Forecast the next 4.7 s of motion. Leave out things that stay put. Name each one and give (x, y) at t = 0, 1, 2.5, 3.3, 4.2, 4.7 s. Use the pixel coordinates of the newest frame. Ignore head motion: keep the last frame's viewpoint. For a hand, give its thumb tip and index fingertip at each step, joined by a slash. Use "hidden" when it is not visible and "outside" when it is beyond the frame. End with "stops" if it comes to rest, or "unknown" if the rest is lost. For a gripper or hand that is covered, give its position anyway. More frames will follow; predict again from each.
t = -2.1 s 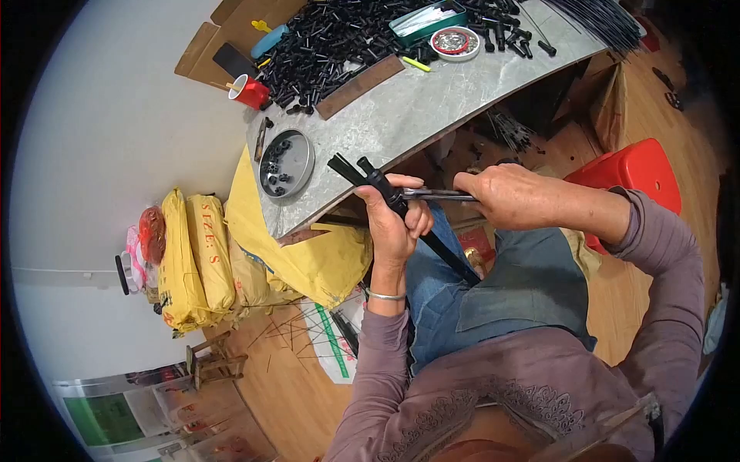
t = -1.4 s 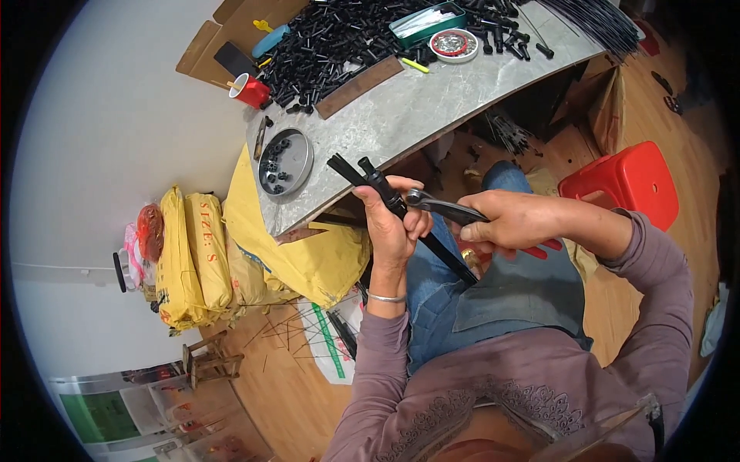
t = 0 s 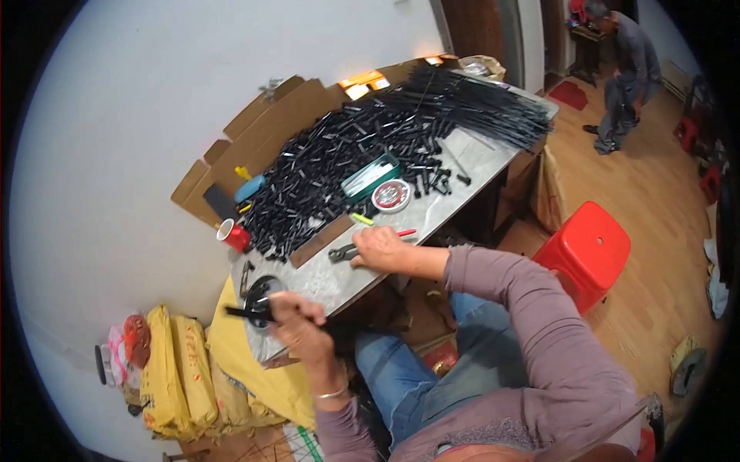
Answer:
black umbrella rib assembly with runner: (318, 327) (478, 243) (404, 338) (378, 334) (380, 330) (392, 325)
left hand: (272, 300)/(294, 304) (449, 280)/(434, 249) (369, 295)/(377, 308) (282, 304)/(279, 301) (335, 296)/(349, 291) (345, 289)/(355, 286)
right hand: (352, 267)/(364, 245) (441, 261)/(447, 268) (392, 312)/(400, 314) (364, 318)/(368, 320) (364, 320)/(370, 323) (373, 314)/(378, 316)

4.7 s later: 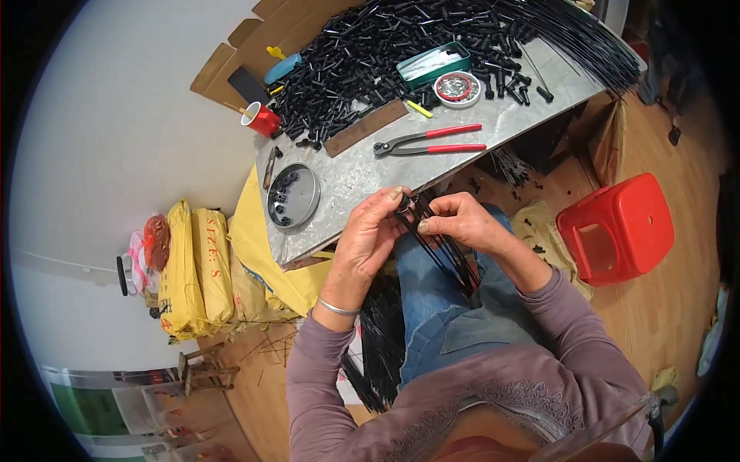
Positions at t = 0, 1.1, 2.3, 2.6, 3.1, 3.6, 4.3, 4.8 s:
black umbrella rib assembly with runner: (441, 247) (454, 238) (454, 255) (446, 242) (441, 251) (440, 269) (422, 273) (419, 281)
small black plastic notch cap: (404, 202) (422, 190) (425, 209) (416, 182) (399, 201) (395, 229) (378, 239) (382, 241)
left hand: (393, 193)/(404, 190) (418, 191)/(418, 181) (419, 207)/(434, 186) (414, 184)/(415, 174) (414, 202)/(409, 194) (420, 239)/(417, 231) (345, 235)/(389, 239) (355, 231)/(395, 242)
right hand: (421, 228)/(425, 231) (429, 218)/(435, 223) (434, 230)/(443, 238) (426, 212)/(439, 223) (430, 224)/(441, 222) (421, 247)/(436, 257) (394, 229)/(402, 226) (402, 224)/(405, 217)

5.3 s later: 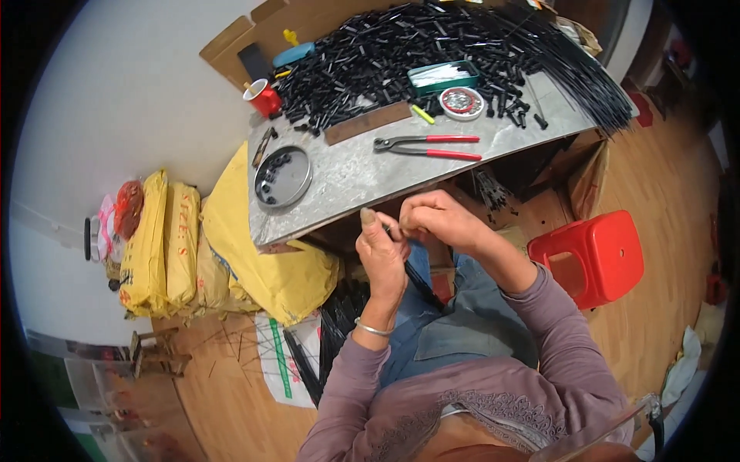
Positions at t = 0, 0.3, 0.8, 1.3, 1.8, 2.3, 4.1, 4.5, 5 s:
red-handled pincers: (425, 147) (425, 147) (425, 130) (442, 206) (449, 265) (453, 269) (466, 275) (459, 271) (446, 246)
small black plastic notch cap: (380, 231) (384, 232) (380, 231) (380, 229) (384, 234) (380, 242) (403, 244) (404, 243) (390, 237)
left hand: (361, 212)/(394, 235) (358, 216)/(393, 239) (353, 213)/(396, 227) (352, 212)/(394, 224) (362, 213)/(396, 230) (355, 222)/(394, 241) (378, 220)/(418, 244) (380, 219)/(419, 247) (367, 215)/(407, 240)
right hand: (409, 219)/(412, 227) (420, 168)/(428, 172) (430, 150)/(442, 144) (462, 208)/(457, 195) (453, 288)/(458, 288) (462, 291)/(460, 279) (461, 285)/(448, 294) (451, 277)/(457, 299) (445, 254)/(451, 252)

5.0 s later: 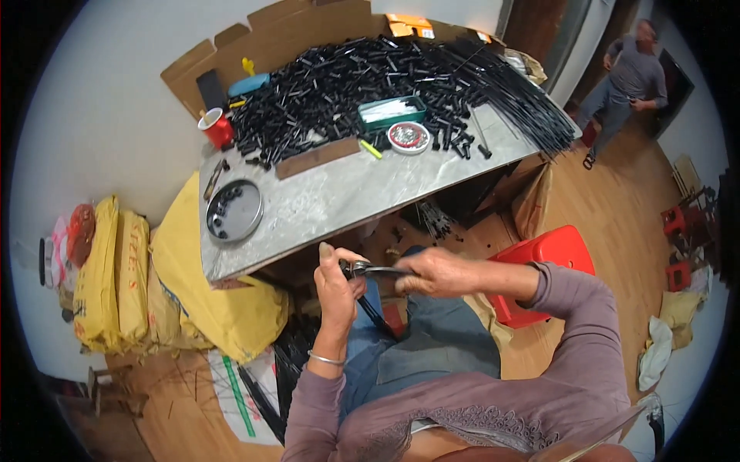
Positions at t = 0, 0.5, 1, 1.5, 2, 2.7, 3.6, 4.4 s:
red-handled pincers: (399, 273) (425, 135) (432, 134) (402, 118) (391, 213) (374, 243) (370, 244) (372, 250)
black umbrella rib assembly with runner: (368, 306) (366, 297) (374, 296) (386, 292) (389, 282) (358, 304) stops
small black plastic notch cap: (345, 267) (328, 261) (338, 259) (344, 249) (344, 247) (340, 271) stops
left hand: (322, 246)/(361, 269) (308, 244)/(346, 258) (319, 240)/(353, 257) (320, 229)/(360, 242) (328, 246)/(351, 226) (322, 270)/(345, 249) (327, 268)/(350, 248) (328, 267)/(349, 245)
right hand: (399, 280)/(404, 278) (410, 138)/(416, 133) (411, 136)/(417, 134) (400, 131)/(400, 131) (372, 219)/(373, 234) (352, 258)/(356, 268) (350, 258)/(350, 264) (350, 260)/(351, 265)

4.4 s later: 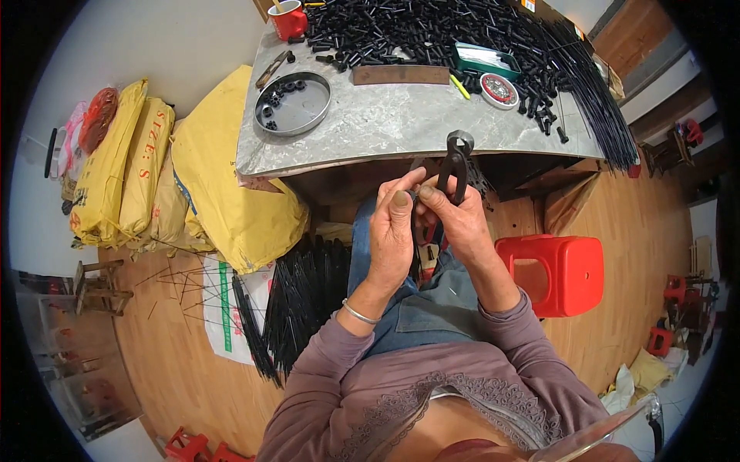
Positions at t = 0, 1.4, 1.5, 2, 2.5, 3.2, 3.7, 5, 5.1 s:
red-handled pincers: (449, 187) (468, 231) (471, 227) (469, 263) (462, 239) (468, 236) (445, 102) (453, 116) (453, 116)
black umbrella rib assembly with runner: (416, 240) (431, 240) (424, 236) (419, 246) (421, 249) (426, 247) (164, 211) hidden hidden
left hand: (401, 191)/(421, 175) (412, 188)/(449, 219) (398, 176)/(437, 206) (389, 176)/(433, 209) (401, 177)/(432, 214) (405, 169)/(437, 210) (50, 155)/(91, 118) (391, 109)/(381, 88) (390, 111)/(380, 90)
right hand: (423, 190)/(419, 196) (456, 246)/(448, 252) (460, 248)/(447, 248) (458, 263)/(434, 265) (460, 252)/(459, 244) (460, 250)/(466, 249) (428, 116)/(446, 99) (568, 83)/(576, 86) (576, 90)/(582, 87)

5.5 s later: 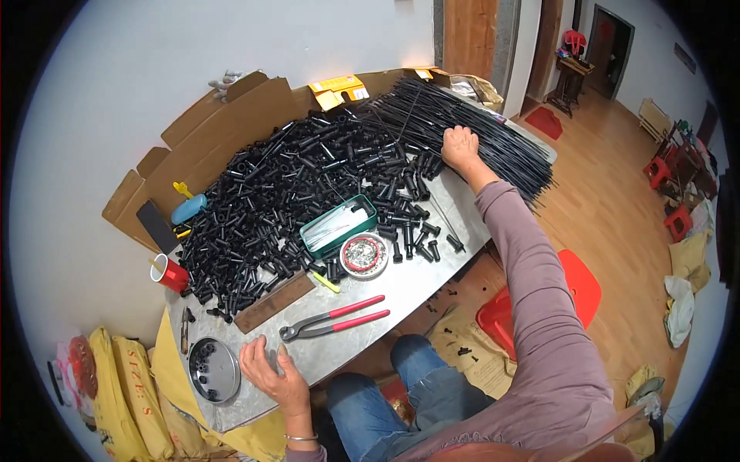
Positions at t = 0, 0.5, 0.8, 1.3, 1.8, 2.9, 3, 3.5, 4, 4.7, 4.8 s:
bunch of loose black umbrella ribs: hidden hidden hidden (450, 142) (456, 128) (255, 300) (221, 307) (176, 270) (200, 295) (231, 309) (236, 316)
left hand: (279, 351)/(261, 341) (279, 352)/(264, 340) (279, 351)/(265, 341) (279, 352)/(265, 342) (278, 352)/(267, 341) (243, 296)/(270, 285) (192, 293)/(220, 281) (170, 272)/(188, 261) (186, 264)/(206, 249) (204, 264)/(219, 250) (204, 264)/(218, 249)
right hand: (450, 142)/(451, 138) (442, 144)/(446, 139) (400, 171)/(411, 167) (429, 135)/(438, 129) (443, 118)/(449, 118) (299, 333)/(316, 345) (285, 352)/(300, 362) (265, 326)/(274, 331) (303, 365)/(305, 371) (324, 337)/(322, 333) (334, 323)/(333, 322)

